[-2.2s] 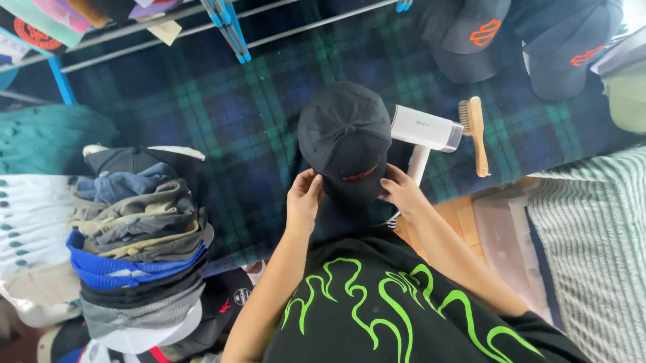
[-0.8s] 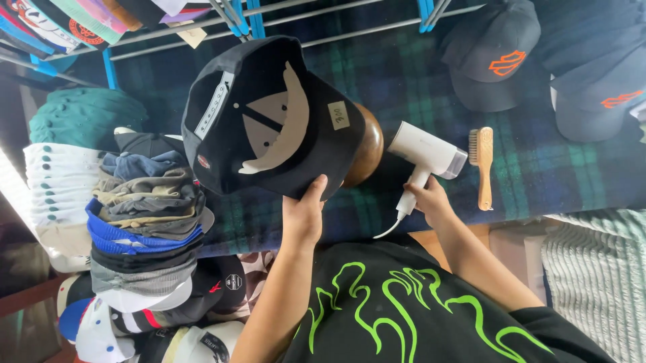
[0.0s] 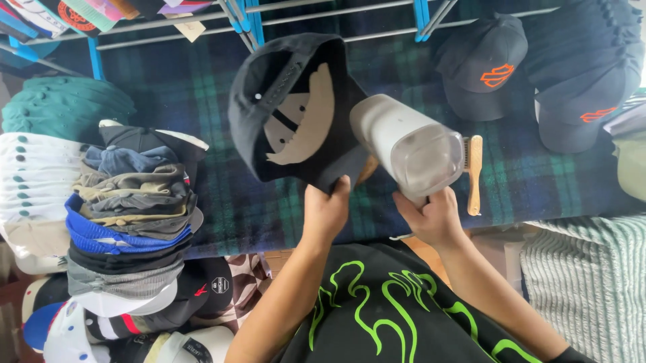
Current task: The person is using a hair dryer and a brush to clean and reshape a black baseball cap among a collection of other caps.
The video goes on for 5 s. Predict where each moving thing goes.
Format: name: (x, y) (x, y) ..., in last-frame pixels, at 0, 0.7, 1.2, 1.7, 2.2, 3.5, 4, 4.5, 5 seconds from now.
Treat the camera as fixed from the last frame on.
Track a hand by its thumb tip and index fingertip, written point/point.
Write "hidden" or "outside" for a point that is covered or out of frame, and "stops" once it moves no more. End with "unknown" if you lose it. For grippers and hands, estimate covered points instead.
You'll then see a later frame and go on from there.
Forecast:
black baseball cap with orange logo: (298, 113) (299, 114) (270, 107) (291, 99) (296, 98) (267, 170) (267, 170) (267, 170) (234, 124)
white hair dryer: (409, 148) (414, 123) (395, 149) (394, 172) (397, 175) (326, 196) (331, 200) (340, 204) (379, 193)
left hand: (343, 180)/(343, 167) (339, 190)/(345, 179) (329, 176)/(330, 158) (341, 183)/(348, 166) (342, 199)/(346, 167) (342, 234)/(335, 191) (272, 213)/(325, 189) (269, 202)/(319, 195) (291, 183)/(293, 166)
right hand: (400, 194)/(412, 182) (400, 188)/(416, 173) (388, 205)/(400, 190) (390, 221)/(398, 203) (398, 231)/(406, 209) (343, 244)/(352, 233) (335, 247)/(341, 252) (330, 252)/(334, 254) (378, 234)/(385, 230)

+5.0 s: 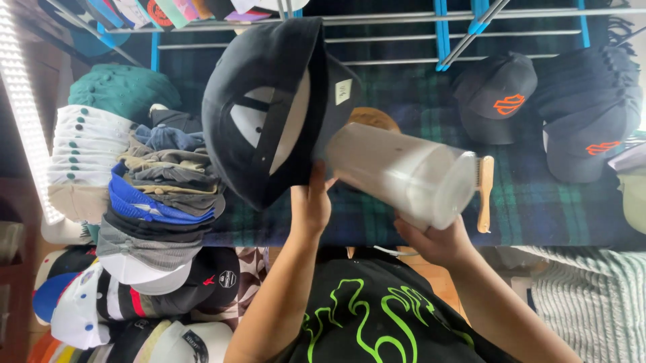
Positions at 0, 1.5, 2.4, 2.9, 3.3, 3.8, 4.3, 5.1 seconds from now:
black baseball cap with orange logo: (278, 111) (348, 88) (316, 112) (346, 88) (369, 86) (393, 87) (387, 108) (374, 170)
white hair dryer: (404, 176) (465, 113) (427, 141) (430, 138) (429, 163) (429, 163) (429, 163) hidden
left hand: (322, 165)/(325, 153) (395, 133)/(398, 147) (335, 153)/(335, 152) (353, 140)/(353, 141) (382, 129)/(384, 125) (291, 88)/(302, 69) (304, 58)/(370, 72) (347, 92)/(359, 123)
right hand: (398, 219)/(404, 218) (455, 155)/(463, 154) (409, 161)/(415, 165) (435, 136)/(429, 135) (470, 137)/(424, 128) (474, 125)/(484, 88) (445, 107)/(474, 77) (432, 158)/(445, 117)

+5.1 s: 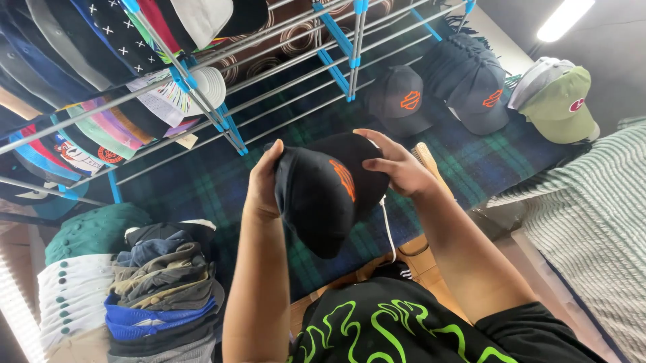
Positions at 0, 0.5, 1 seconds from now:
black baseball cap with orange logo: (328, 192) (332, 163) (346, 137)
left hand: (275, 143)/(294, 159) (295, 143)/(303, 137) (261, 155)/(289, 138)
right hand: (363, 160)/(358, 128) (372, 156)/(377, 124) (377, 156)/(373, 153)

